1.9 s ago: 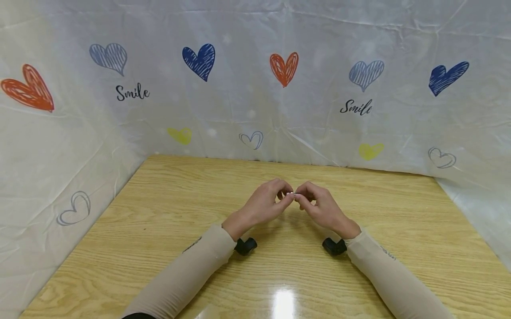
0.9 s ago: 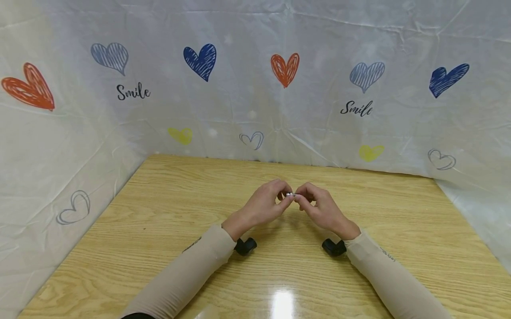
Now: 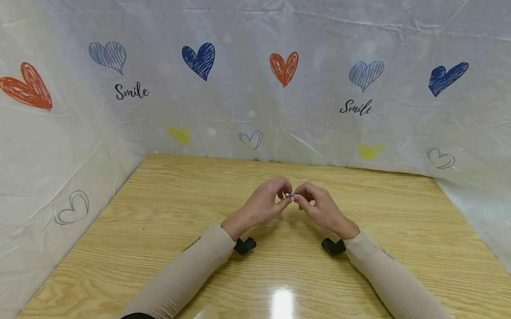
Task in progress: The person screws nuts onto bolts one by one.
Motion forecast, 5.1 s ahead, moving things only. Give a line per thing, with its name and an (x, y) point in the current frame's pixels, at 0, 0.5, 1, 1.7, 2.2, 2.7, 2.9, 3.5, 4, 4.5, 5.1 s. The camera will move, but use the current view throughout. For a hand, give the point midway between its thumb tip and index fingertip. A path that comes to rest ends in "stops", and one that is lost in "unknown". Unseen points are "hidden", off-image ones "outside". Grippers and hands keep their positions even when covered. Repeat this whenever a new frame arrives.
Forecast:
silver metal bolt: (292, 195) (292, 194) (292, 195) (292, 194) (292, 194) (292, 195) (292, 195) (291, 197) (289, 196) (285, 194) (281, 191)
small silver hex nut: (290, 195) (291, 194) (290, 195) (290, 194) (290, 194) (290, 195) (289, 195) (289, 197) (287, 196) (284, 194) (279, 191)
left hand: (276, 196) (276, 195) (276, 195) (275, 196) (275, 196) (274, 196) (274, 196) (273, 198) (270, 198) (267, 195) (262, 193)
right hand: (278, 197) (278, 196) (278, 196) (278, 196) (278, 196) (278, 196) (277, 196) (277, 197) (275, 197) (271, 194) (267, 193)

